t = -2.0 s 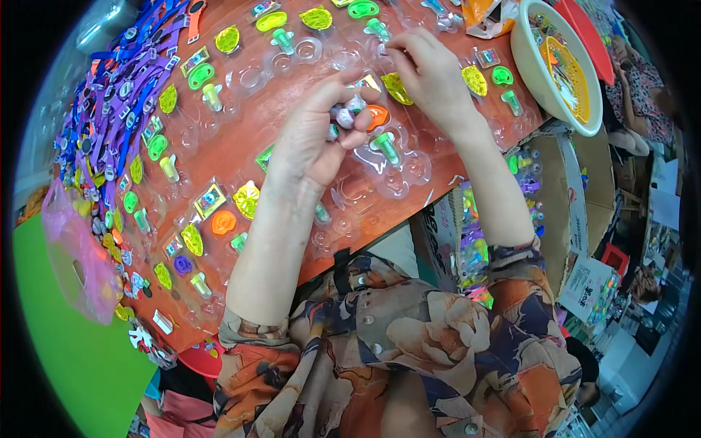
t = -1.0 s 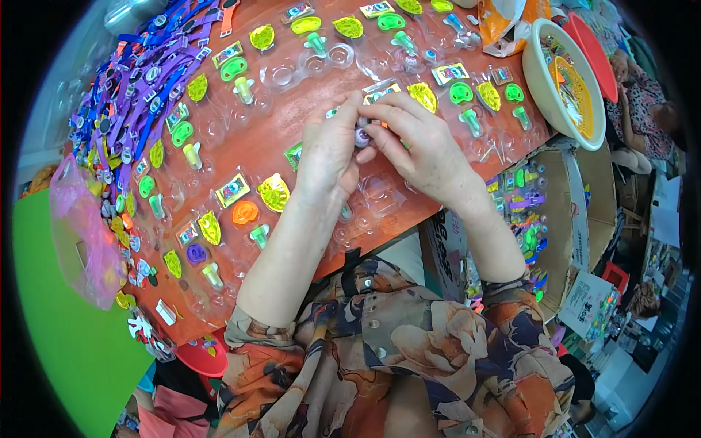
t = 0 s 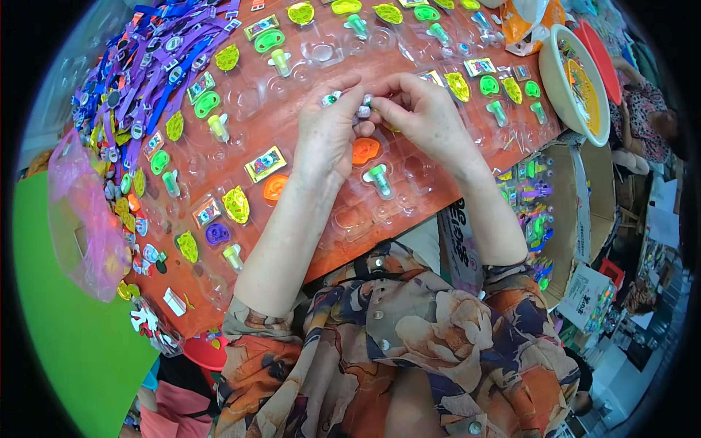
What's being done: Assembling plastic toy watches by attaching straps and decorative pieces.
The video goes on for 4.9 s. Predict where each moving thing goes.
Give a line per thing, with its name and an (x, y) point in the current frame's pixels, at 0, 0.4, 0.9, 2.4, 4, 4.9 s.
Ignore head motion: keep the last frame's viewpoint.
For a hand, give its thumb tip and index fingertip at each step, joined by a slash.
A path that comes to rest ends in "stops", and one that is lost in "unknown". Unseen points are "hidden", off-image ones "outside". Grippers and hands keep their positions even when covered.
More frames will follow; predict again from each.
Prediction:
handful of eyeball candies: (360, 111) (329, 106) (330, 117) (283, 156) (275, 171) (273, 173)
eyeball candy: (367, 100) (384, 39) (370, 40) stops
purple eyeball candy: hidden hidden (337, 106) (294, 121) (295, 76) (295, 76)
left hand: (359, 85)/(356, 80) (325, 72)/(335, 70) (327, 78)/(338, 82) (279, 116)/(298, 121) (261, 126)/(287, 129) (258, 130)/(283, 136)
right hand: (381, 97)/(374, 90) (391, 40)/(393, 35) (353, 91)/(350, 80) (304, 116)/(301, 108) (285, 132)/(284, 122) (278, 131)/(273, 120)

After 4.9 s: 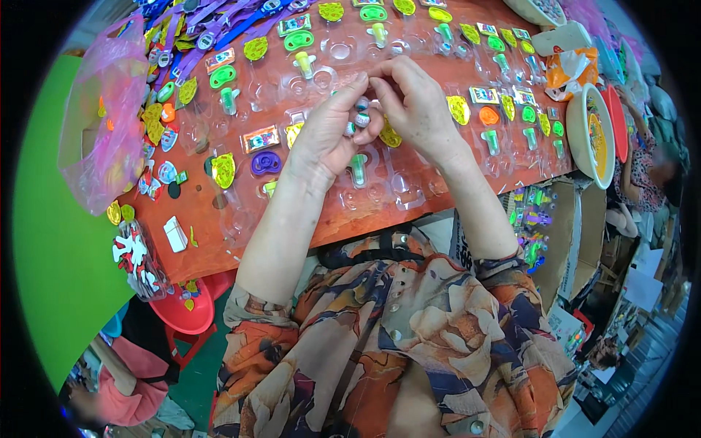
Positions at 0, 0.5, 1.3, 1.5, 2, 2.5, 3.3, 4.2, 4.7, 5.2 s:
handful of eyeball candies: (358, 118) (343, 118) (338, 130) (339, 137) (330, 137) (322, 139) (307, 140) (308, 161) hidden hidden
purple eyeball candy: (369, 81) (378, 51) stops
green eyeball candy: hidden hidden hidden hidden hidden (332, 123) (327, 80) (321, 80) stops
green eyeball candy: hidden hidden hidden hidden hidden hidden (309, 123) (311, 104) (299, 87) (299, 87)
green eyeball candy: hidden hidden hidden hidden hidden hidden (309, 138) (309, 156) (276, 125) (262, 135)
green eyeball candy: hidden hidden hidden hidden hidden hidden (301, 157) (304, 170) (272, 171) (256, 173)
left hand: (362, 76)/(379, 90) (358, 88)/(359, 84) (311, 74)/(356, 88) (303, 78)/(353, 94) (315, 91)/(343, 98) (319, 108)/(346, 91) (297, 114)/(312, 101) (286, 113)/(317, 117) (276, 131)/(277, 114) (248, 137)/(258, 130)
right hand: (378, 84)/(377, 74) (385, 51)/(380, 42) (356, 104)/(349, 86) (337, 120)/(333, 102) (347, 111)/(338, 99) (359, 123)/(352, 108) (337, 78)/(336, 73) (322, 106)/(322, 98) (308, 104)/(309, 97) (273, 139)/(276, 130)

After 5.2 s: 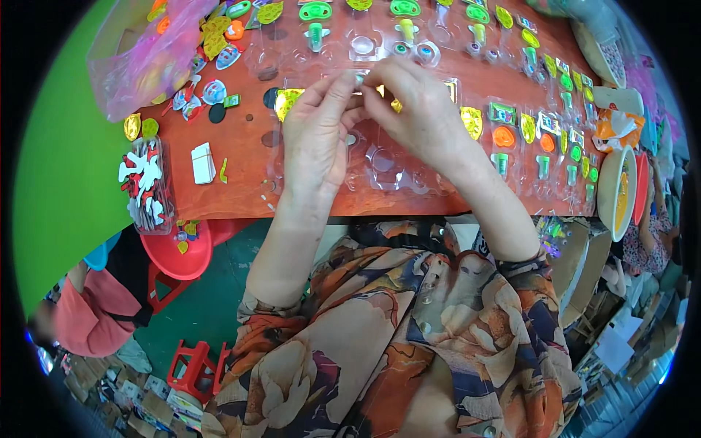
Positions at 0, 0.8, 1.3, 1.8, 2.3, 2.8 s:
green eyeball candy: (359, 80) (338, 65) (326, 56) (326, 56) hidden hidden
green eyeball candy: (335, 118) (306, 112) (323, 95) (317, 101) (302, 83) (300, 57)
left hand: (341, 77)/(350, 74) (248, 74)/(303, 56) (318, 102)/(316, 84) (324, 106)/(308, 80) (300, 87)/(286, 68) (284, 86)/(277, 69)
right hand: (367, 89)/(374, 81) (312, 128)/(301, 105) (335, 94)/(324, 86) (332, 103)/(330, 93) (310, 77)/(311, 68) (343, 83)/(329, 68)

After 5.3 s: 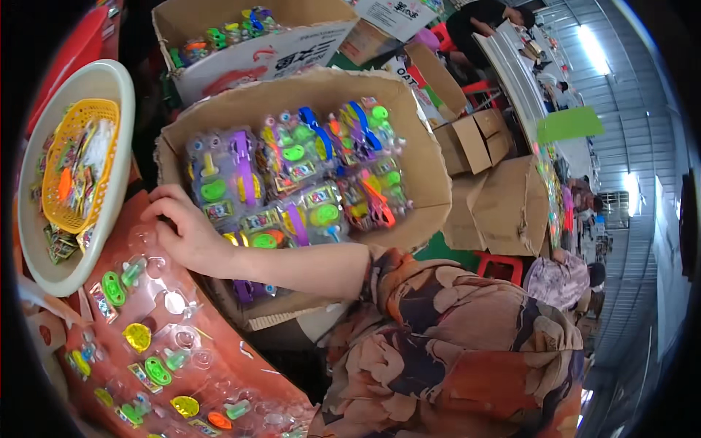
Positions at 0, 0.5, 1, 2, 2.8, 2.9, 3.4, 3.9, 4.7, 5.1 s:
handful of eyeball candies: hidden hidden (297, 381) (323, 364) (322, 353) (321, 352) (283, 352) (290, 342) (290, 346) (324, 355)
green eyeball candy: hidden hidden (272, 359) (302, 336) (175, 274) (153, 251) (148, 251) stops
purple eyeball candy: hidden hidden hidden hidden hidden hidden (236, 334) (214, 293) hidden hidden
clear plastic scrap: hidden hidden hidden hidden hidden hidden hidden hidden (270, 337) (267, 313)
right hand: (161, 228)/(152, 221) (168, 217)/(159, 206) (261, 342)/(244, 345) (314, 336)/(309, 331) (189, 255)/(181, 256) (167, 233)/(158, 233) (207, 276)/(195, 277) (221, 278)/(215, 279) (281, 328)/(268, 329) (272, 304)/(264, 301)

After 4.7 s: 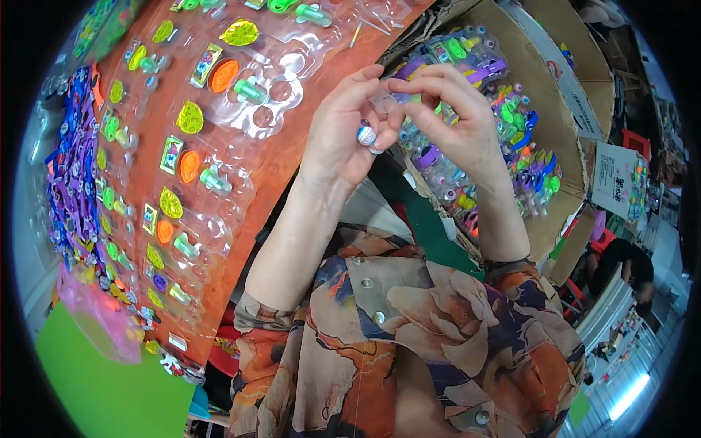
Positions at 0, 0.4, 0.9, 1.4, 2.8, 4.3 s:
handful of eyeball candies: (367, 136) (359, 186) (328, 204) (291, 199) hidden hidden
purple eyeball candy: hidden hidden hidden hidden (352, 179) (329, 37)
left hand: (362, 71)/(379, 71) (361, 106)/(376, 117) (323, 179)/(336, 182) (286, 188)/(288, 182) (338, 174)/(348, 166) (307, 110)/(317, 95)
right hand: (411, 107)/(407, 92) (411, 106)/(409, 98) (413, 102)/(408, 99) (309, 150)/(305, 141) (353, 182)/(351, 172) (352, 83)/(340, 73)

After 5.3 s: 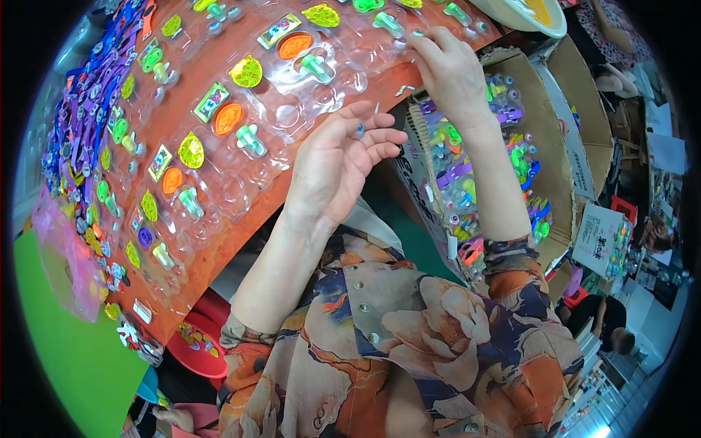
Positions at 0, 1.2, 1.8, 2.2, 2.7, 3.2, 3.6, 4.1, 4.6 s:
blue eyeball candy: (359, 129) (345, 125) (344, 79) stops
handful of pink eyeball candies: hidden hidden hidden hidden hidden hidden hidden outside (321, 139)
left hand: (347, 105)/(368, 104) (336, 112)/(371, 107) (327, 113)/(384, 116) (357, 130)/(379, 141) unknown
right hand: (414, 52)/(416, 41) (365, 145)/(355, 130) (362, 96)/(350, 80) (395, 109)/(383, 90) (387, 121)/(382, 107) (384, 136)/(377, 117) (382, 137)/(376, 116) (400, 123)/(395, 107) (354, 119)/(353, 102)

